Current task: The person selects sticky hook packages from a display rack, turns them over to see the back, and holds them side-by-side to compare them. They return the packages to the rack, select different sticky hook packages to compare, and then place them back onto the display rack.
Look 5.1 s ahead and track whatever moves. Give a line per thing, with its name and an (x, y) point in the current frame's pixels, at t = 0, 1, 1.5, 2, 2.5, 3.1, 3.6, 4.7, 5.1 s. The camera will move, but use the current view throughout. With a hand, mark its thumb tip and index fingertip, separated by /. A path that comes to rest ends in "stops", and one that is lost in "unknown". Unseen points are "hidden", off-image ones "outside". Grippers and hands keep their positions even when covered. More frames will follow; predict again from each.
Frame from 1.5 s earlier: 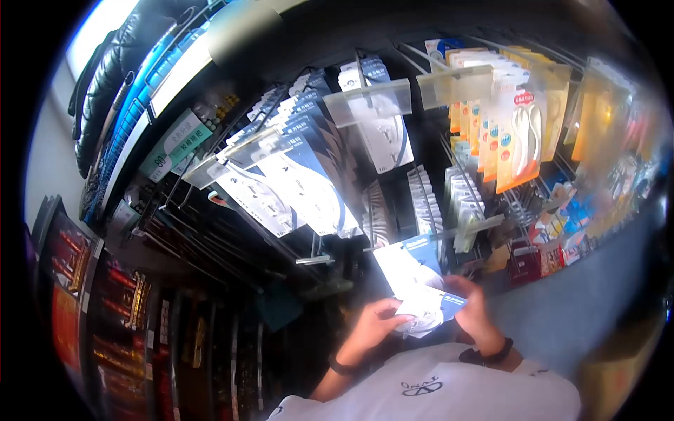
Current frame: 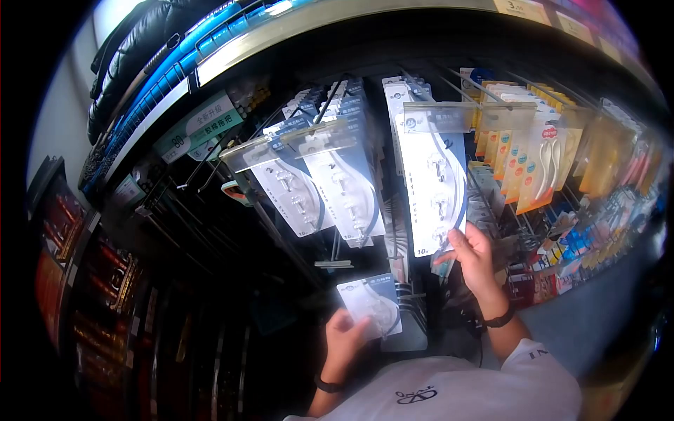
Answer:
white and blue sticky hook package: (435, 181) (421, 151) (420, 146) (420, 146) (420, 146) (420, 146) (420, 146) (420, 146) hidden
white and blue sticky hook package: (371, 307) (349, 317) (352, 317) (388, 282) (430, 269) (465, 260) (469, 256) (422, 256) (438, 199)
left hand: (367, 320)/(362, 315) (346, 327)/(341, 323) (350, 328)/(344, 323) (389, 293)/(381, 283) (429, 308)/(422, 289) (410, 318)/(411, 317) (421, 329)/(422, 325) (413, 301)/(409, 277) (416, 275)/(417, 258)
right hand: (453, 232)/(442, 223) (434, 185)/(425, 185) (443, 211)/(449, 196) (424, 319)/(425, 287) (425, 327)/(447, 277) (500, 296)/(453, 268) (503, 294)/(457, 267) (449, 302)/(444, 299) (454, 251)/(445, 248)

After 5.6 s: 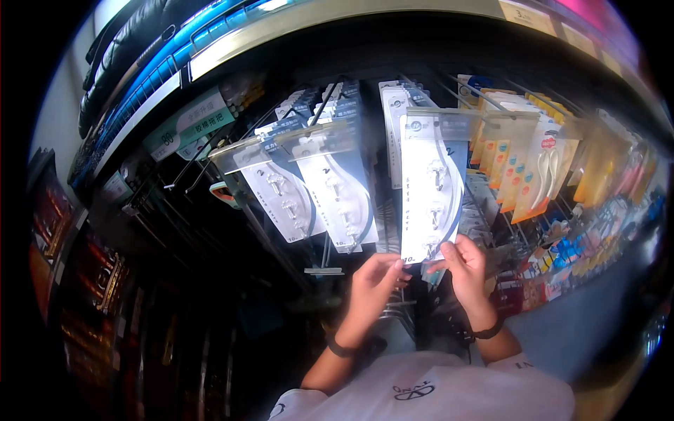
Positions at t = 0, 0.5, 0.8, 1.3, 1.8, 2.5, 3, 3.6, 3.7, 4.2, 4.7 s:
white and blue sticky hook package: (433, 187) (426, 192) (422, 179) (418, 162) (426, 159) stops
left hand: (400, 264)/(402, 259) (405, 264)/(405, 263) (390, 278)/(387, 269) (363, 318)/(360, 309) (356, 341)/(348, 327) (291, 414)/(275, 400) (268, 413)/(255, 400) (294, 315)/(298, 308) (304, 319)/(306, 314) (301, 318)/(304, 314) (308, 318)/(310, 315)
right hand: (447, 244)/(437, 239) (449, 248)/(441, 243) (446, 226)/(437, 226) (433, 205)/(432, 206) (441, 370)/(436, 346) outside outside (342, 270)/(343, 261) (346, 259)/(353, 241) (335, 240)/(350, 226) (338, 236)/(349, 220)

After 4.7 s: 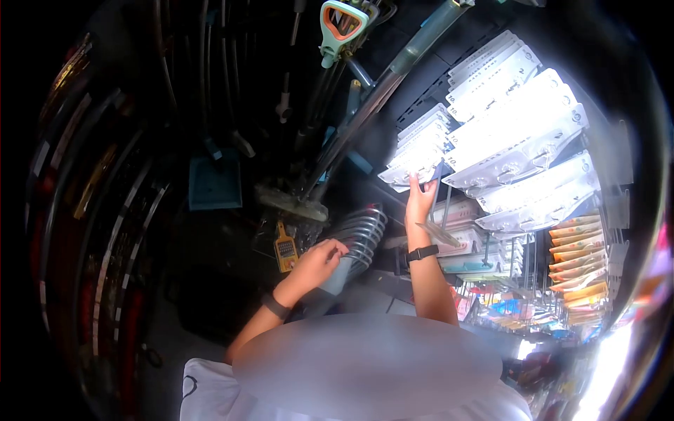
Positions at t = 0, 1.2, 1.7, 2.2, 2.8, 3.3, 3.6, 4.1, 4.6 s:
white and blue sticky hook package: (415, 172) (408, 185) (406, 192) (399, 206) (396, 239) (386, 275) (400, 294) (454, 322) (478, 316)
white and blue sticky hook package: hidden hidden (389, 186) (389, 194) (381, 217) (360, 236) (347, 270) (403, 304) (470, 303)
left hand: (340, 253)/(344, 250) (327, 242)/(330, 235) (376, 180)/(370, 171) (382, 201)/(386, 194) (364, 230)/(366, 225) (335, 255)/(336, 250) (331, 293)/(330, 281) (393, 328)/(393, 313) (462, 333)/(462, 319)
right hand: (414, 175)/(430, 167) (430, 184)/(431, 178) (434, 194)/(425, 187) (404, 221)/(411, 217) (399, 258)/(406, 254) (406, 289)/(408, 282) (422, 302)/(421, 290) (457, 339)/(466, 314) (465, 353)/(485, 310)

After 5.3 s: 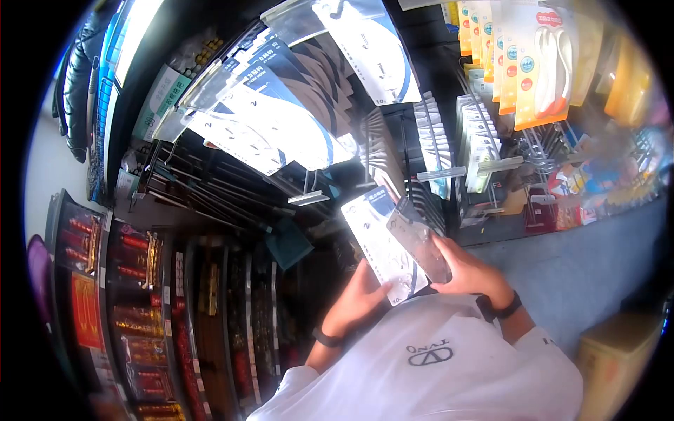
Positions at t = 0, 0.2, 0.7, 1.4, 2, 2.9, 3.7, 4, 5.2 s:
white and blue sticky hook package: (420, 242) (431, 244) (498, 202) (490, 214) (495, 219) (492, 227) (456, 213) (454, 205) (483, 211)
white and blue sticky hook package: (382, 245) (382, 237) (359, 220) (361, 218) (343, 230) (322, 243) (420, 213) (423, 208) (377, 207)
left hand: (390, 286)/(385, 254) (383, 279)/(381, 261) (365, 236)/(390, 215) (359, 236)/(403, 230) (358, 248)/(391, 236) (351, 259)/(371, 253) (410, 250)/(404, 228) (432, 267)/(416, 225) (395, 255)/(384, 234)
right hand: (435, 288)/(435, 233) (443, 286)/(444, 228) (518, 261)/(478, 202) (527, 266)/(475, 220) (535, 262)/(481, 226) (533, 275)/(474, 235) (443, 277)/(477, 212) (440, 270)/(485, 211) (493, 245)/(495, 232)

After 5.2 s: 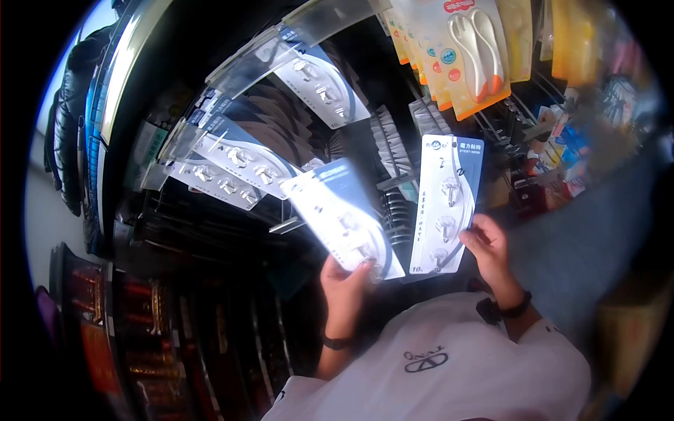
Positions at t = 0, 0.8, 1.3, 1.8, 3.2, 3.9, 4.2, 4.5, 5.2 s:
white and blue sticky hook package: (445, 205) (475, 207) (404, 227) (380, 224) (332, 109) (324, 115) stops
white and blue sticky hook package: (343, 221) (332, 235) (363, 237) (340, 233) (302, 258) (304, 261) (300, 267) (302, 269) (306, 269)
left hand: (368, 263)/(355, 245) (364, 266)/(352, 250) (388, 278)/(377, 250) (373, 272)/(353, 242) (322, 286)/(314, 272) (325, 290)/(316, 275) (321, 294)/(312, 279) (322, 295)/(314, 281) (327, 296)/(317, 280)
right hand: (462, 235)/(462, 223) (486, 234)/(492, 225) (429, 244)/(430, 233) (403, 246)/(406, 235) (359, 171)/(363, 174) (354, 176)/(367, 187) (353, 181)/(359, 188) (353, 184)/(357, 188) (355, 181)/(367, 193)

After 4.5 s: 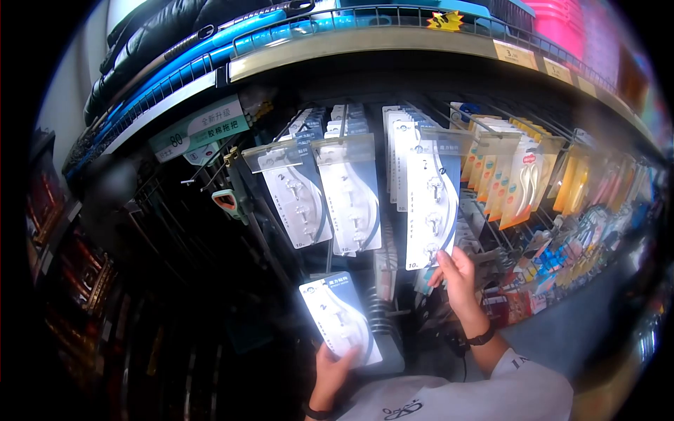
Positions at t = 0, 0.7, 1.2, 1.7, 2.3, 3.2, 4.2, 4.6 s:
white and blue sticky hook package: (340, 320) (345, 321) (346, 322) (347, 322) (348, 320) (352, 315) stops
left hand: (357, 348)/(348, 334) (363, 349)/(351, 334) (365, 350)/(353, 335) (365, 350)/(353, 336) (367, 349)/(355, 333) (370, 345)/(358, 330) stops

